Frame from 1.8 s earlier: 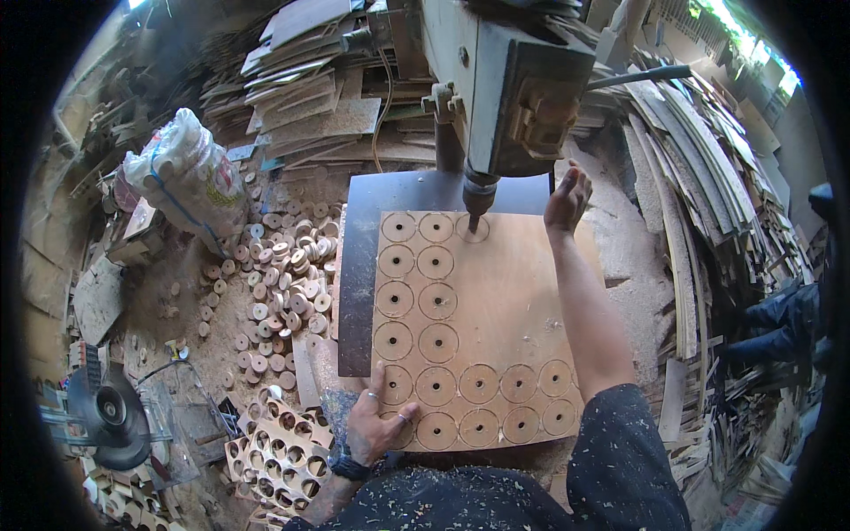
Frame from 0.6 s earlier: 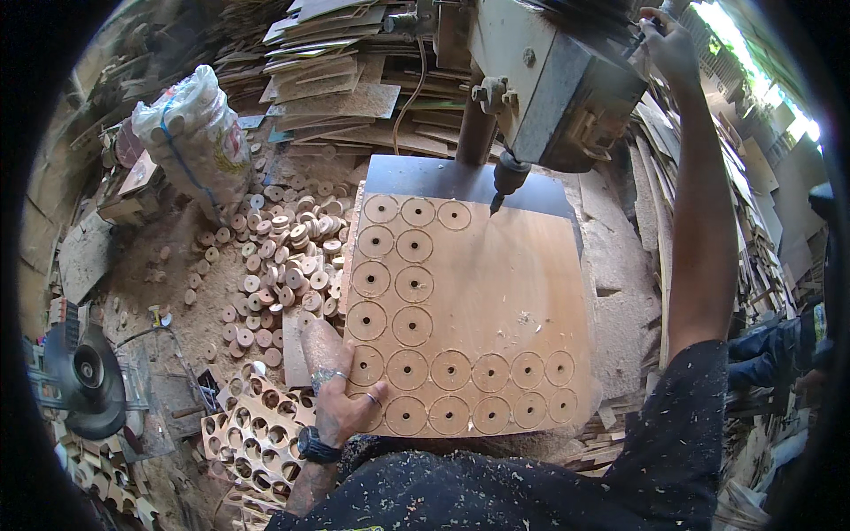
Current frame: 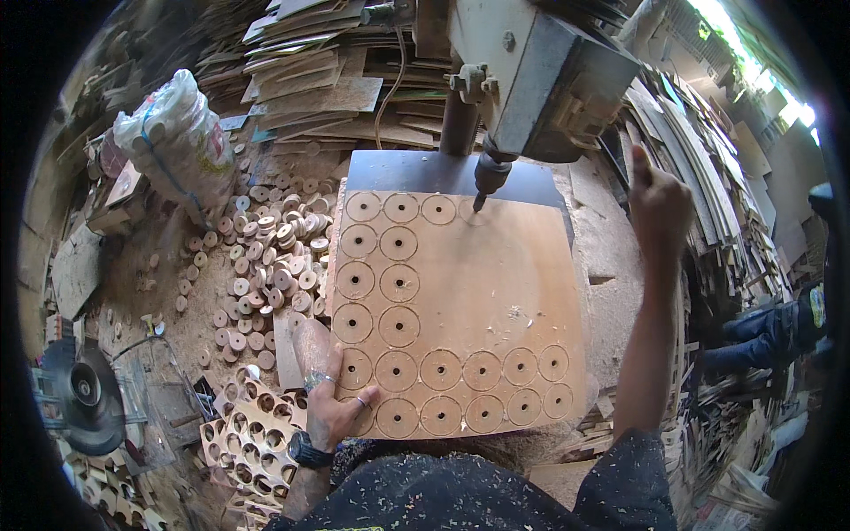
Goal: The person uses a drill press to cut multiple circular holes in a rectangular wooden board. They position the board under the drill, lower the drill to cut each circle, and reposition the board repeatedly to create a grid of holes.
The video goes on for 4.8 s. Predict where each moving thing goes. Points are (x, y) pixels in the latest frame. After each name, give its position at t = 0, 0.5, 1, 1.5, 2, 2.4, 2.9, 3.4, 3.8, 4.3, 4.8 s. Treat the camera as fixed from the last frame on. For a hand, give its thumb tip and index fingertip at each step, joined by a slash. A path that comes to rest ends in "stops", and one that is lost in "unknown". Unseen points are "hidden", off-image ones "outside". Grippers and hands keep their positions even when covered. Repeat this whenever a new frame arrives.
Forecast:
wooden board with circular cuts: (454, 313) (456, 316) (454, 316) (454, 314) (455, 314) (421, 320) stops
drill press feed handle: (622, 149) (581, 178) (565, 179) (558, 170) (637, 49) (624, 25) (671, 86) (621, 156) (603, 198) (587, 204) (568, 186)
left hand: (375, 392)/(336, 346) (372, 393)/(335, 347) (373, 394)/(332, 349) (373, 389)/(331, 346) (369, 386)/(331, 345) (335, 394)/(298, 353) (339, 397)/(303, 355) (342, 396)/(305, 360) (345, 401)/(306, 366) (346, 405)/(307, 369) (346, 400)/(303, 362)
right hand: (631, 150)/(641, 192) (606, 174)/(599, 169) (581, 170)/(587, 158) (570, 164)/(557, 169) (662, 26)/(659, 18) (629, 1)/outside (689, 92)/(689, 87) (631, 160)/(636, 179) (619, 190)/(615, 186) (598, 194)/(598, 185) (572, 175)/(573, 172)

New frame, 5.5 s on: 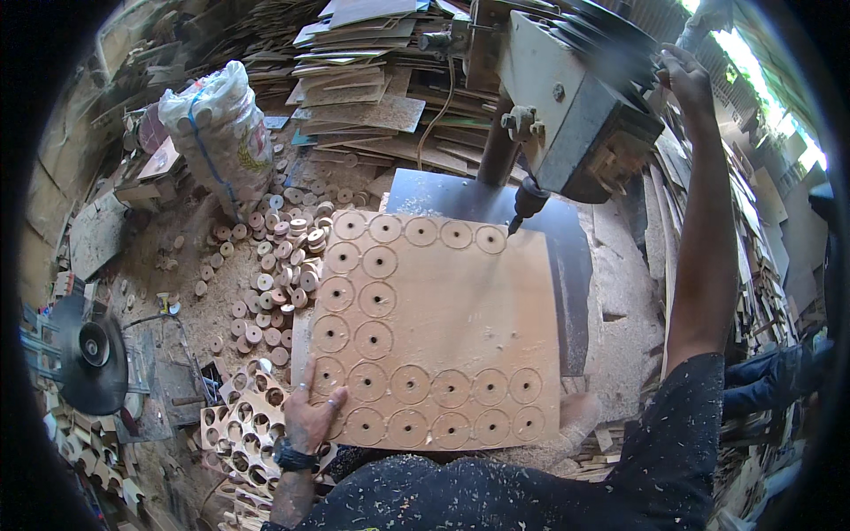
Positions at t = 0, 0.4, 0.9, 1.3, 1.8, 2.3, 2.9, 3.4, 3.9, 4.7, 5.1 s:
wooden board with circular cuts: (433, 329) (412, 331) (413, 330) (414, 331) (415, 331) (415, 331) (416, 328) (448, 317) (512, 298) stops
drill press feed handle: (660, 72) (673, 79) (696, 138) (643, 208) (612, 242) (595, 237) (643, 202) (656, 60) (660, 65) (659, 204) (632, 204)
left hand: (345, 392)/(311, 354) (324, 393)/(292, 356) (324, 393)/(292, 354) (324, 393)/(292, 356) (323, 397)/(289, 359) (322, 398)/(288, 360) (325, 393)/(292, 357) (357, 404)/(324, 359) (441, 390)/(404, 340) (452, 383)/(407, 337) (452, 383)/(408, 336)
right hand: (663, 48)/(661, 44) (666, 58)/(665, 47) (715, 141)/(715, 147) (648, 208)/(652, 228) (623, 237)/(621, 228) (601, 221)/(608, 210) (657, 197)/(660, 209) (646, 42)/(643, 39) (651, 47)/(650, 42) (683, 224)/(686, 225) (642, 201)/(647, 211)

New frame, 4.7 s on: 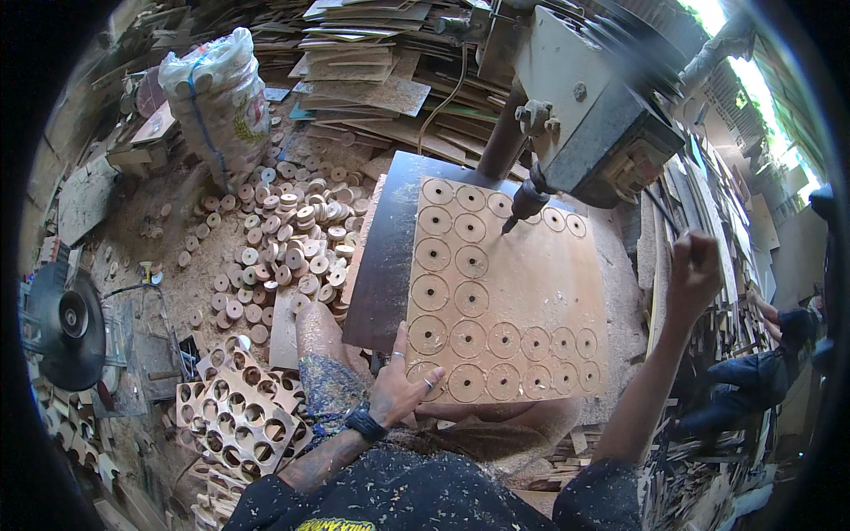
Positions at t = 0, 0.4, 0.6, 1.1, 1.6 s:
drill press feed handle: (663, 212) (635, 209) (621, 226) (603, 233) (601, 218)
right hand: (685, 235)/(687, 236) (646, 207)/(649, 218) (642, 216)/(631, 224) (621, 225)/(623, 224) (614, 213)/(609, 208)

